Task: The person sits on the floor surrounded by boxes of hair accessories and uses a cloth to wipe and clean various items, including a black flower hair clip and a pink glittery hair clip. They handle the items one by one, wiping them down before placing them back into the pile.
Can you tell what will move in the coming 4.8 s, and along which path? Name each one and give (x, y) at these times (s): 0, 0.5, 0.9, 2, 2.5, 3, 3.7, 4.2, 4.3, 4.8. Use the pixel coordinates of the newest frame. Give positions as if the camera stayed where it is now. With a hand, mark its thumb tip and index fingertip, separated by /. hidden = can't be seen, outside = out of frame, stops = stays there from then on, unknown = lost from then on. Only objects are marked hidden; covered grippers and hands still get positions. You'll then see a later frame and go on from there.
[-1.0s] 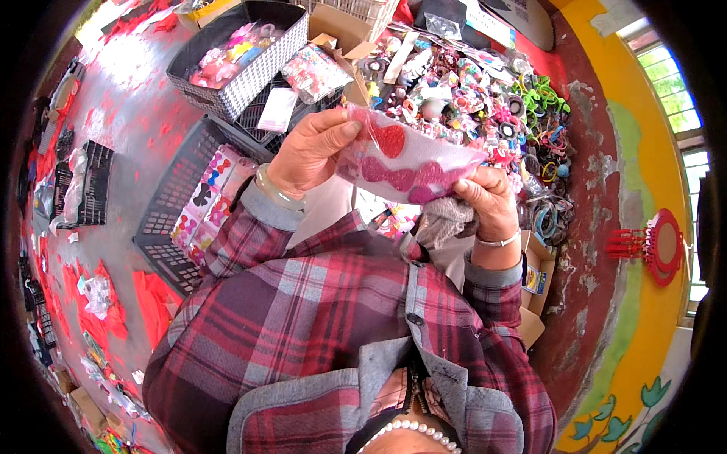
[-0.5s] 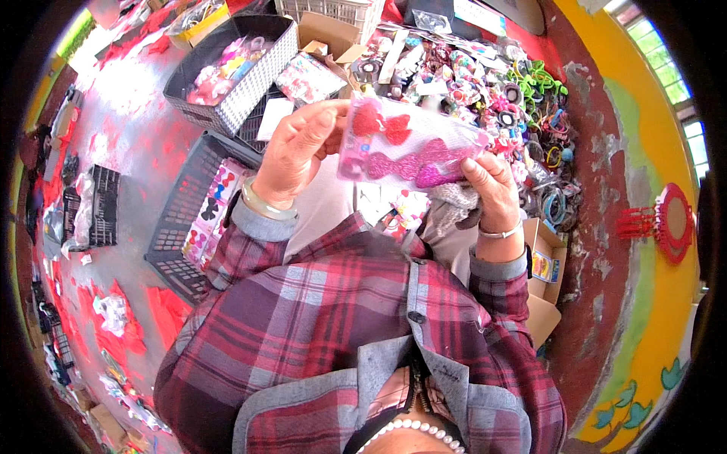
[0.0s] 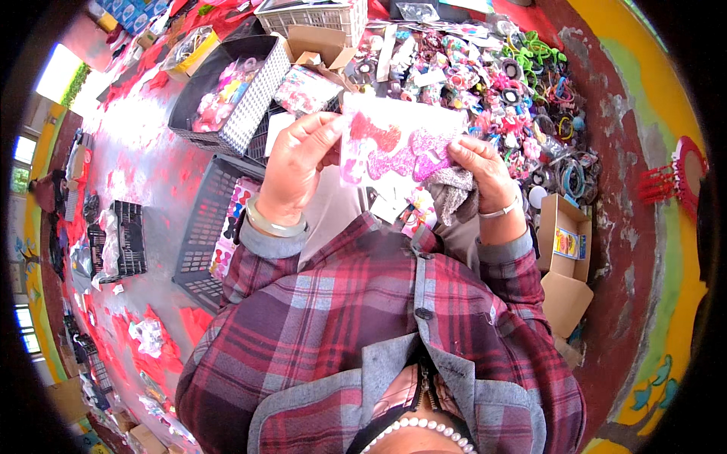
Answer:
clear packet of red and pink glitter bow clips: (399, 143) (393, 178) (391, 172) (393, 192) (382, 167) (386, 176) (391, 147) (406, 176) (405, 179) (406, 184)
gray knitted cleaning cloth: (451, 190) (447, 207) (445, 214) (440, 218) (443, 213) (437, 212) (432, 207) (441, 205) (437, 206) (435, 208)
left hand: (336, 126)/(349, 124) (355, 159)/(362, 162) (339, 153)/(354, 175) (362, 164)/(375, 166) (345, 157)/(357, 148) (359, 165)/(370, 161) (360, 156)/(373, 149) (375, 170)/(394, 173) (377, 176)/(393, 179) (384, 184)/(395, 184)
right hand: (455, 145)/(444, 144) (439, 164)/(432, 168) (439, 171)/(430, 176) (432, 183)/(425, 183) (438, 171)/(428, 176) (431, 178)/(430, 182) (437, 163)/(423, 165) (439, 165)/(435, 171) (434, 167)/(431, 173) (429, 172)/(427, 177)

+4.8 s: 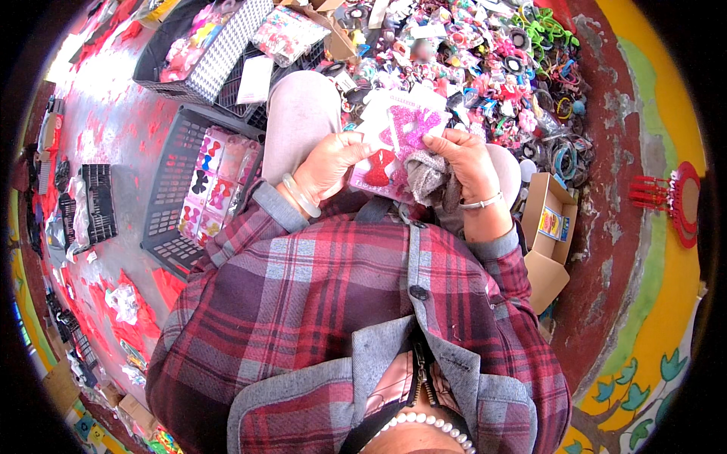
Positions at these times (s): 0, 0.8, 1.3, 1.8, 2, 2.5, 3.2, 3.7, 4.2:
clear packet of red and pink glitter bow clips: (398, 148) (384, 152) (383, 153) (375, 148) (378, 152) (381, 157) (371, 134) (392, 112) (391, 118)
gray knitted cleaning cloth: (428, 178) (421, 183) (418, 181) (424, 202) (429, 200) (420, 195) (423, 202) (430, 188) (426, 192)
left hand: (372, 146)/(385, 147) (375, 140)/(387, 131) (360, 122)/(386, 123) (344, 111)/(374, 112) (345, 110)/(382, 117) (351, 114)/(385, 118) (337, 102)/(372, 101) (366, 132)/(382, 120) (366, 131)/(380, 123)
right hand: (425, 137)/(423, 142) (416, 142)/(413, 149) (415, 145)/(418, 154) (417, 165)/(413, 136) (428, 152)/(424, 125) (421, 157)/(401, 133) (410, 166)/(405, 168) (425, 144)/(421, 147) (421, 153)/(419, 159)

